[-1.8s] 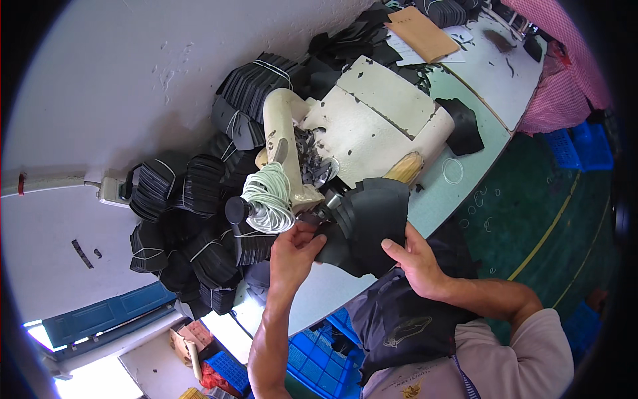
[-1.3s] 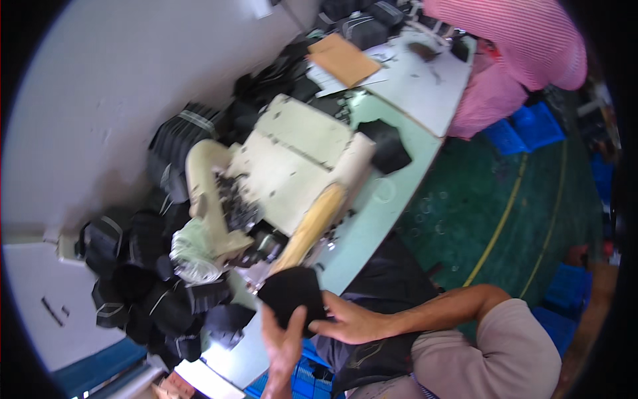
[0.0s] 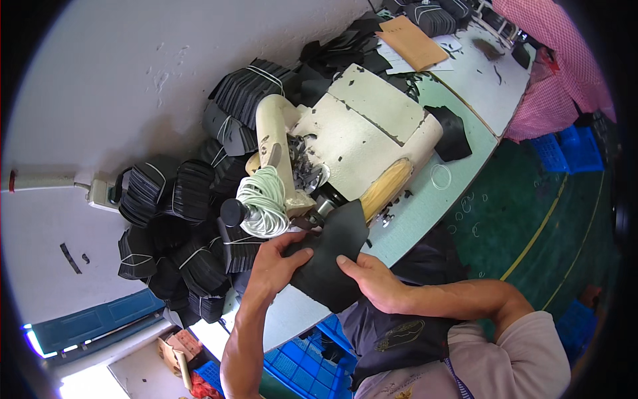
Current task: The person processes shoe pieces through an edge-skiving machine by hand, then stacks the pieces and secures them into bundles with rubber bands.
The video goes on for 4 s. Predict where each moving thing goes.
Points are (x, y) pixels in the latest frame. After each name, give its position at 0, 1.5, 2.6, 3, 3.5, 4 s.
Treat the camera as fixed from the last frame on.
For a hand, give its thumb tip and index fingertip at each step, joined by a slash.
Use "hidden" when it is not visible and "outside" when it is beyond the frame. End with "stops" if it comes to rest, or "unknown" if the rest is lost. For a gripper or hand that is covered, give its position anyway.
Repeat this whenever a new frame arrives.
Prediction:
stack of black shoe pieces: (329, 255) (340, 250) (346, 254) (347, 254) (346, 258) (372, 323)
left hand: (310, 244)/(309, 238) (310, 239)/(305, 233) (308, 245)/(306, 239) (310, 245)/(305, 241) (309, 246)/(302, 243) (357, 322)/(352, 287)
right hand: (337, 259)/(325, 268) (349, 262)/(345, 244) (354, 267)/(348, 246) (356, 267)/(349, 249) (355, 276)/(347, 253) (363, 323)/(354, 313)

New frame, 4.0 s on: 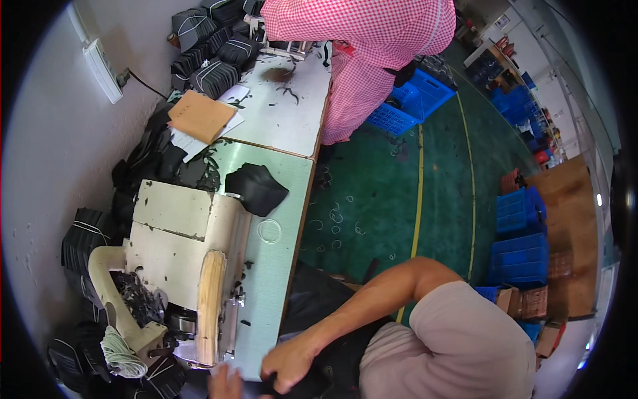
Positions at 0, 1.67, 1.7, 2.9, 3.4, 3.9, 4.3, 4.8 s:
stack of black shoe pieces: (289, 384) (207, 318) (212, 319) (216, 318) (211, 330) (207, 330) (210, 336) (230, 319)
left hand: (260, 398)/(235, 375) (200, 361)/(192, 346) (196, 356)/(190, 343) (196, 358)/(186, 342) (195, 353)/(185, 339) (199, 360)/(189, 344) (191, 346)/(178, 335) (196, 354)/(190, 346)
right hand: (278, 390)/(270, 384) (216, 301)/(203, 303) (217, 301)/(203, 303) (216, 298)/(198, 301) (213, 306)/(196, 310) (212, 306)/(195, 310) (215, 308)/(196, 314) (229, 296)/(214, 309)

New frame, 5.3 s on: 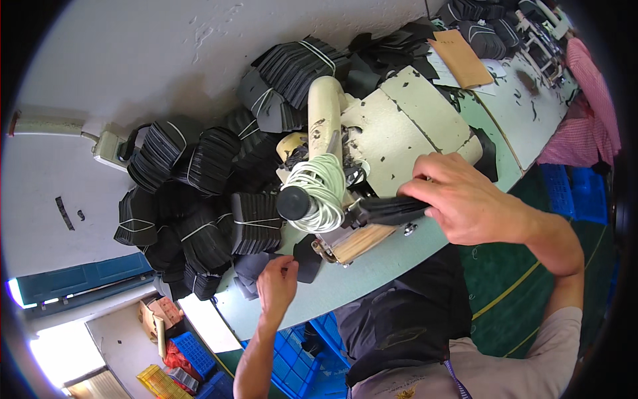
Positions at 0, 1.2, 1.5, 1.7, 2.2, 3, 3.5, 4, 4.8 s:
stack of black shoe pieces: (389, 210) (260, 274) (286, 300) (273, 270) (265, 276) (296, 284) (293, 303) (336, 286) (348, 254)
left hand: (299, 263)/(290, 257) (258, 284)/(256, 284) (285, 300)/(284, 290) (255, 285)/(251, 281) (272, 285)/(248, 281) (299, 295)/(287, 280) (262, 306)/(265, 266) (312, 277)/(311, 242) (328, 236)/(320, 234)
right hand: (432, 212)/(407, 192) (337, 290)/(329, 276) (295, 301)/(279, 285) (286, 276)/(282, 263) (284, 292)/(287, 278) (312, 285)/(286, 265) (317, 311)/(304, 288) (347, 292)/(341, 270) (371, 255)/(362, 243)

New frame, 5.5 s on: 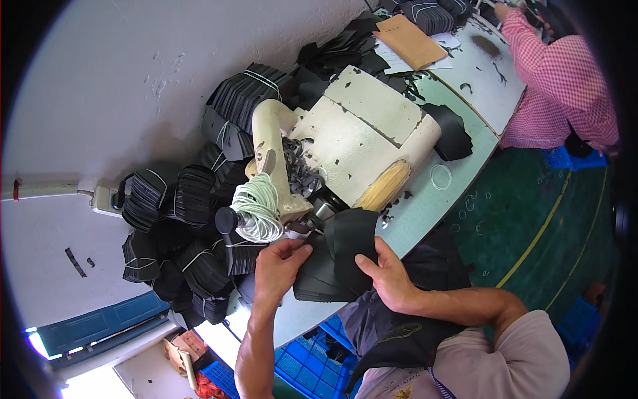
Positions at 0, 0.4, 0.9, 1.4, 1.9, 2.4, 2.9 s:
stack of black shoe pieces: (338, 256) (340, 253) (343, 248) (342, 247) (350, 242) (348, 243) (339, 238)
left hand: (306, 247)/(303, 243) (308, 249)/(306, 244) (314, 242)/(306, 236) (308, 248)/(302, 241) (313, 240)/(305, 236) (310, 247)/(305, 243) (331, 274)/(312, 251)
right hand: (358, 255)/(351, 239) (361, 255)/(355, 237) (364, 253)/(358, 234) (365, 253)/(359, 232) (369, 251)/(362, 227) (371, 251)/(362, 229) (339, 272)/(336, 248)

